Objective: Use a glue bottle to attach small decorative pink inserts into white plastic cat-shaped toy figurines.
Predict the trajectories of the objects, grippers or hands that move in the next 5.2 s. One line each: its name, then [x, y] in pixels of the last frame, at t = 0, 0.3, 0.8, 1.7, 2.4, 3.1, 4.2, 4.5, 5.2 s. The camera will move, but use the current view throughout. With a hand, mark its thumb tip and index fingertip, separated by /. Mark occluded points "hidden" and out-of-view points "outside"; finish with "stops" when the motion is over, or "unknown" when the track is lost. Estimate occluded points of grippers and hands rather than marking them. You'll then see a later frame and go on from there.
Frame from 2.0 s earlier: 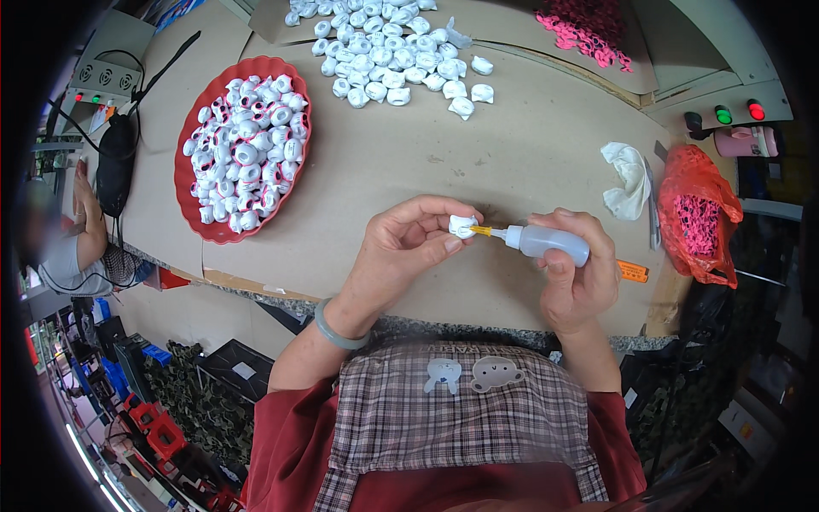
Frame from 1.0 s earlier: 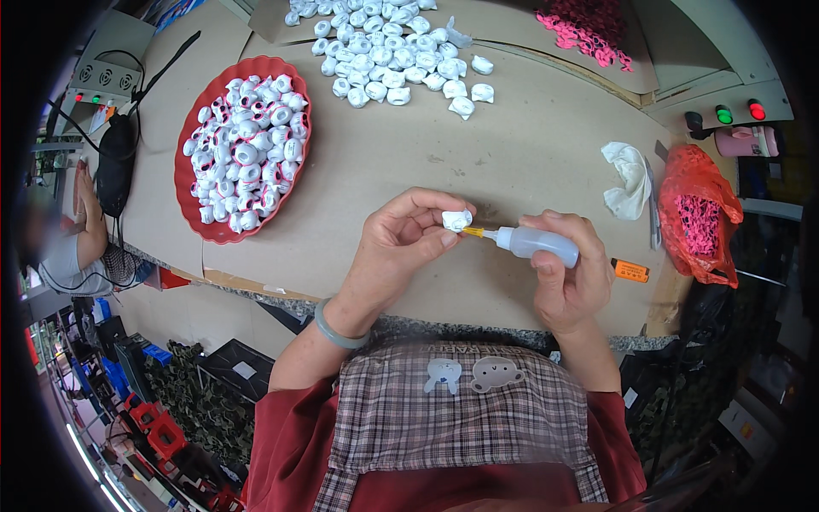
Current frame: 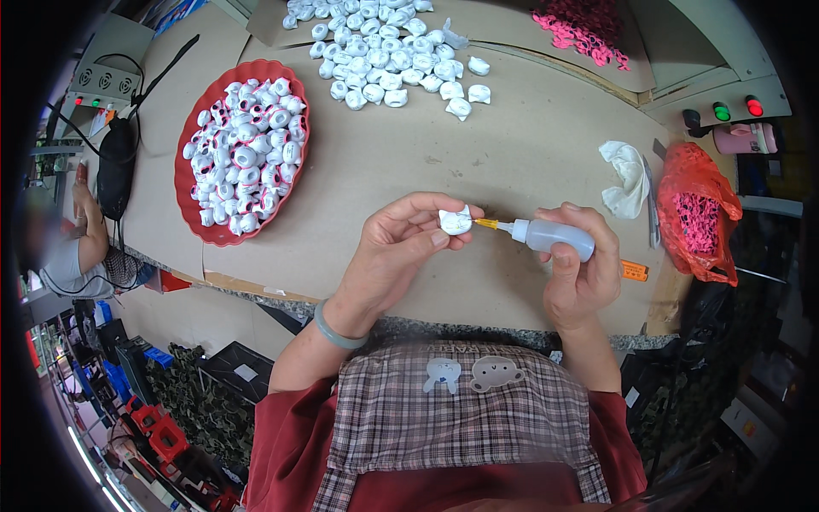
translucent glue bottle with yellow nozzle: [553, 238] [550, 239] [567, 222] [572, 46] [583, 55] [562, 86] [516, 223] [513, 224] [505, 232]
white plastic cat figurine: [454, 221] [454, 217] [453, 220] [441, 219] [462, 208] [429, 212] [446, 233] stops
left hand: [445, 233]/[461, 205] [446, 230]/[459, 198] [442, 234]/[460, 203] [432, 236]/[447, 200] [457, 229]/[471, 195] [422, 225]/[437, 194] [439, 251]/[446, 215] [442, 254]/[450, 221] [449, 250]/[454, 220]
right hand: [551, 247]/[568, 205] [546, 245]/[563, 207] [574, 223]/[576, 192] [560, 49]/[568, 41] [578, 56]/[578, 47] [536, 98]/[531, 93] [474, 252]/[492, 234] [470, 249]/[488, 236] [463, 240]/[482, 231]

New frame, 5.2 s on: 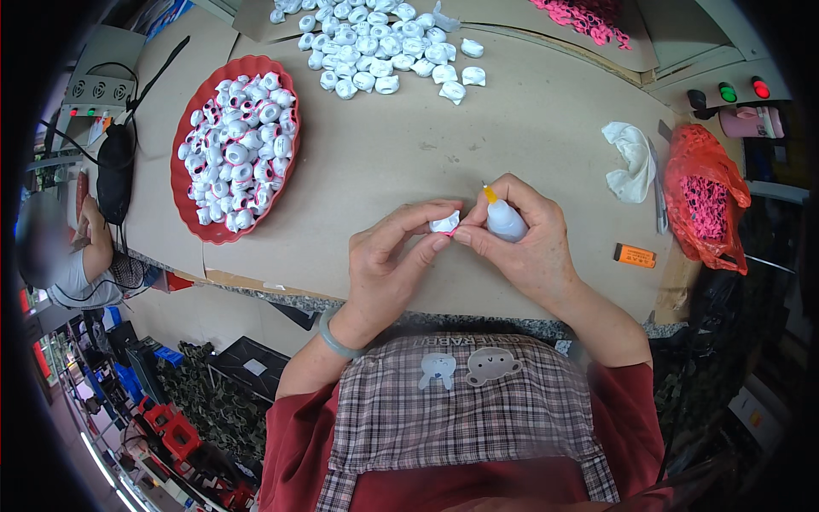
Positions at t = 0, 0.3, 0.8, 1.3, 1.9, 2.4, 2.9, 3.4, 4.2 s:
translucent glue bottle with yellow nozzle: [504, 219] [506, 238] [503, 220] [494, 212] [494, 205] [505, 207] [496, 217] [489, 220] [510, 196]
white plastic cat figurine: [444, 223] [444, 223] [443, 222] [439, 218] [437, 215] [432, 219] [441, 224] [442, 225] [322, 188]
small pink and black insert: [449, 233] [447, 233] [443, 233] [440, 226] [440, 224] [428, 224] [444, 234] [442, 233] [331, 192]
left hand: [447, 239]/[450, 208] [447, 239]/[448, 204] [446, 237]/[447, 207] [441, 227]/[442, 205] [438, 229]/[438, 202] [407, 222]/[435, 187] [442, 238]/[440, 205] [444, 233]/[444, 211] [323, 197]/[313, 177]
right hand: [461, 229]/[480, 218] [459, 232]/[485, 221] [458, 230]/[481, 213] [450, 222]/[473, 208] [448, 221]/[469, 203] [466, 225]/[471, 207] [455, 231]/[465, 214] [449, 231]/[463, 223] [478, 197]/[482, 200]

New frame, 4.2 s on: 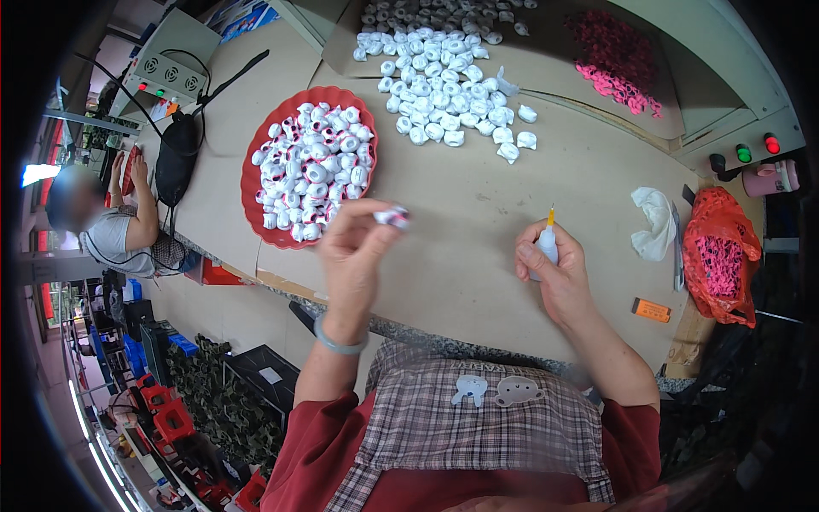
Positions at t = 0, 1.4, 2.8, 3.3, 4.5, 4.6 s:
translucent glue bottle with yellow nozzle: [546, 247] [549, 242] [568, 260] [563, 259] stops
white plastic cat figurine: [454, 138] [480, 228] hidden [486, 244] stops
left hand: [393, 225]/[386, 207] [483, 235]/[490, 215] unknown
right hand: [520, 245]/[522, 248] [545, 245]/[547, 221] [562, 266]/[580, 228] [553, 266]/[572, 229] [549, 263]/[566, 230] [548, 263]/[565, 230]

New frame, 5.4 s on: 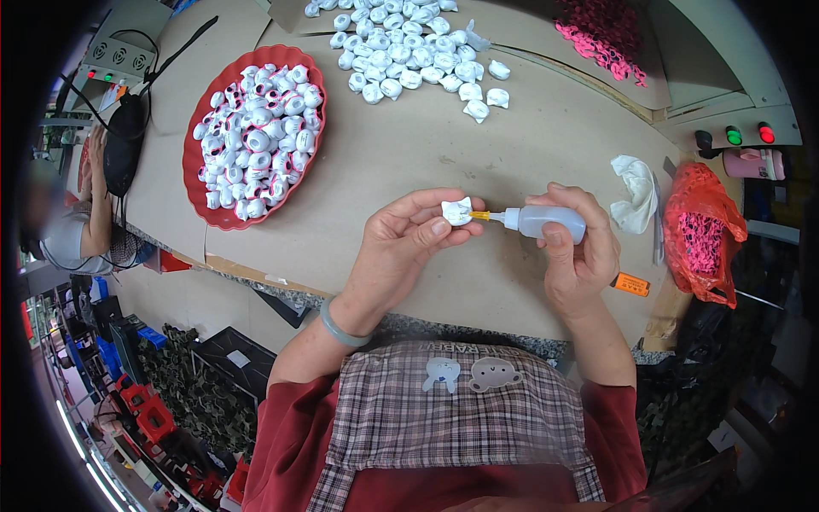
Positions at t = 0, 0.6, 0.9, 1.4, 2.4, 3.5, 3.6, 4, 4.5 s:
translucent glue bottle with yellow nozzle: [545, 223] [544, 224] [541, 221] [568, 167] [591, 56] [585, 134] [584, 143] [548, 210] [532, 221]
white plastic cat figurine: [450, 208] [450, 207] [454, 211] [449, 208] [452, 210] [456, 217] [456, 216] [463, 219] [469, 227]
small pink and black insert: hidden hidden hidden hidden hidden [548, 123] [543, 135] [489, 222] [473, 238]
right hand: [541, 221]/[553, 185] [538, 222]/[549, 188] [538, 218]/[547, 185] [554, 173]/[566, 145] [583, 64]/[586, 55] [555, 130]/[547, 123] [550, 139]/[543, 133] [506, 225]/[506, 213] [487, 239]/[506, 230]

